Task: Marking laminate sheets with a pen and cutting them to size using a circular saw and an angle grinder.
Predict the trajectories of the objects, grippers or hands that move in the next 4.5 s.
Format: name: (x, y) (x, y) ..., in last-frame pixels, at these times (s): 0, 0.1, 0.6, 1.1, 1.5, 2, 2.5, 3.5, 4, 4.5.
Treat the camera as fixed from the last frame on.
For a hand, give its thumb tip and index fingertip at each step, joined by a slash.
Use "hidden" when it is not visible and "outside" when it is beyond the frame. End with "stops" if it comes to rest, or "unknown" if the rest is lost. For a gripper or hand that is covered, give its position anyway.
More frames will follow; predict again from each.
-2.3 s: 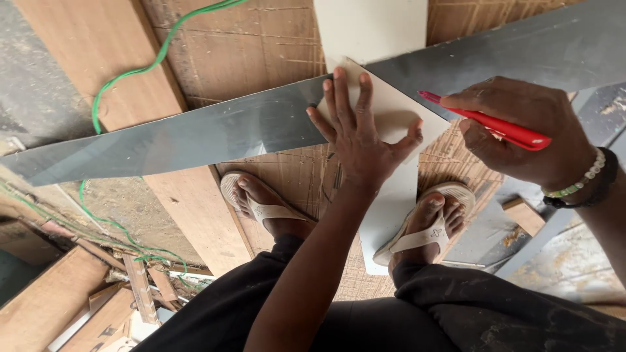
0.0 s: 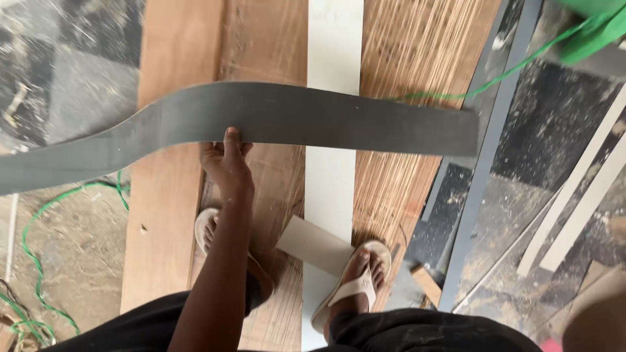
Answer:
long grey laminate strip: (210, 112) (215, 86) hidden hidden outside outside outside outside stops
green circular saw with wooden base: (597, 27) (597, 27) (597, 27) (597, 27) (597, 27) (597, 27) (597, 27) (597, 27) outside (578, 17)
left hand: (232, 129)/(226, 124) (223, 106)/(217, 106) unknown
right hand: (512, 137)/(532, 81) (458, 117)/(476, 64) (439, 125)/(443, 58) outside (450, 161)/(448, 159) (438, 99)/(445, 112) outside (610, 103)/(540, 97) outside/(607, 58) (622, 91)/(616, 76)

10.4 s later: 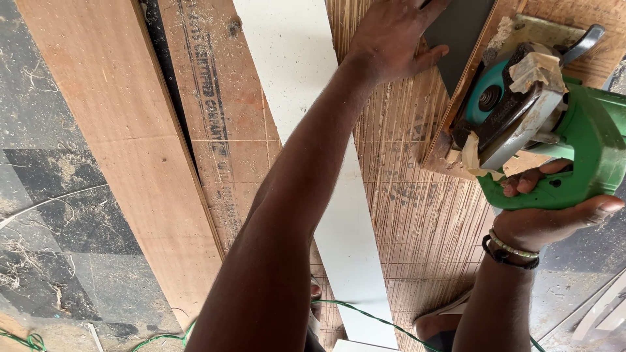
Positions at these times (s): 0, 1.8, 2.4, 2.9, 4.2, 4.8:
green circular saw with wooden base: (533, 112) outside outside stops
right hand: (608, 221)/(538, 184) outside (566, 229)/(559, 214) (495, 153)/(528, 135) unknown

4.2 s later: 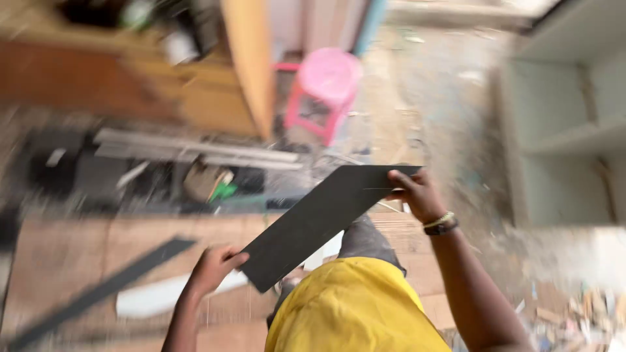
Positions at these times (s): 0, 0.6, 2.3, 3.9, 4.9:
short angled grey laminate piece: (318, 217) (497, 49) outside outside outside
left hand: (246, 256)/(239, 264) (374, 100)/(386, 107) outside outside outside
right hand: (393, 174)/(385, 179) (518, 113)/(514, 113) outside outside outside

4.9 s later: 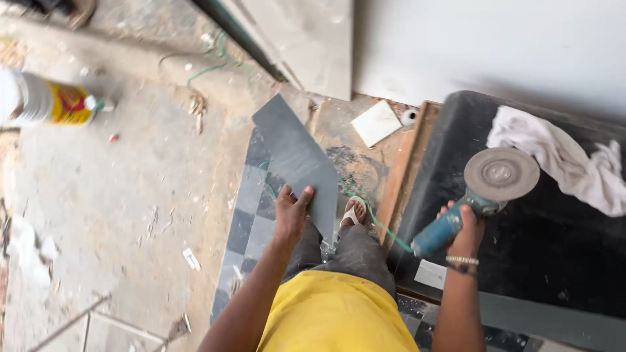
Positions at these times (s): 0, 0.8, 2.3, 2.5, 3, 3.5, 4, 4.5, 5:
short angled grey laminate piece: (298, 156) (97, 246) (60, 235) (61, 234) (56, 234) (52, 233) (52, 247) (146, 258) (61, 253)
blue angle grinder: (474, 200) (254, 248) (209, 247) (210, 246) (212, 248) (212, 253) (221, 241) (223, 232) (219, 243)
left hand: (308, 187)/(304, 181) (153, 256)/(145, 250) (111, 253)/(123, 253) (109, 250)/(120, 251) (103, 249)/(115, 246) (91, 245)/(105, 242) (94, 250)/(103, 245) (163, 273)/(166, 260) (126, 262)/(137, 257)
right hand: (462, 206)/(460, 201) (238, 270)/(242, 244) (167, 255)/(188, 245) (170, 256)/(191, 248) (171, 257)/(192, 251) (171, 263)/(192, 253) (180, 259)/(197, 245) (173, 258)/(190, 240) (172, 261)/(190, 247)

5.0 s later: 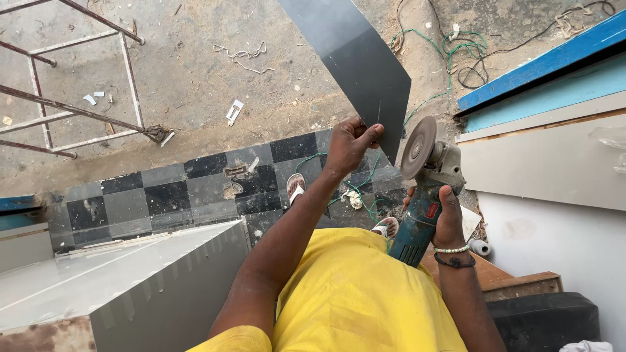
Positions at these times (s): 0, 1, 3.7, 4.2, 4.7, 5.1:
short angled grey laminate piece: (357, 59) (370, 47) outside outside outside outside
blue angle grinder: (425, 198) (415, 195) outside outside outside outside
left hand: (380, 127)/(377, 130) (381, 104)/(378, 109) outside outside outside outside
right hand: (449, 190)/(421, 179) (432, 183)/(406, 178) outside unknown

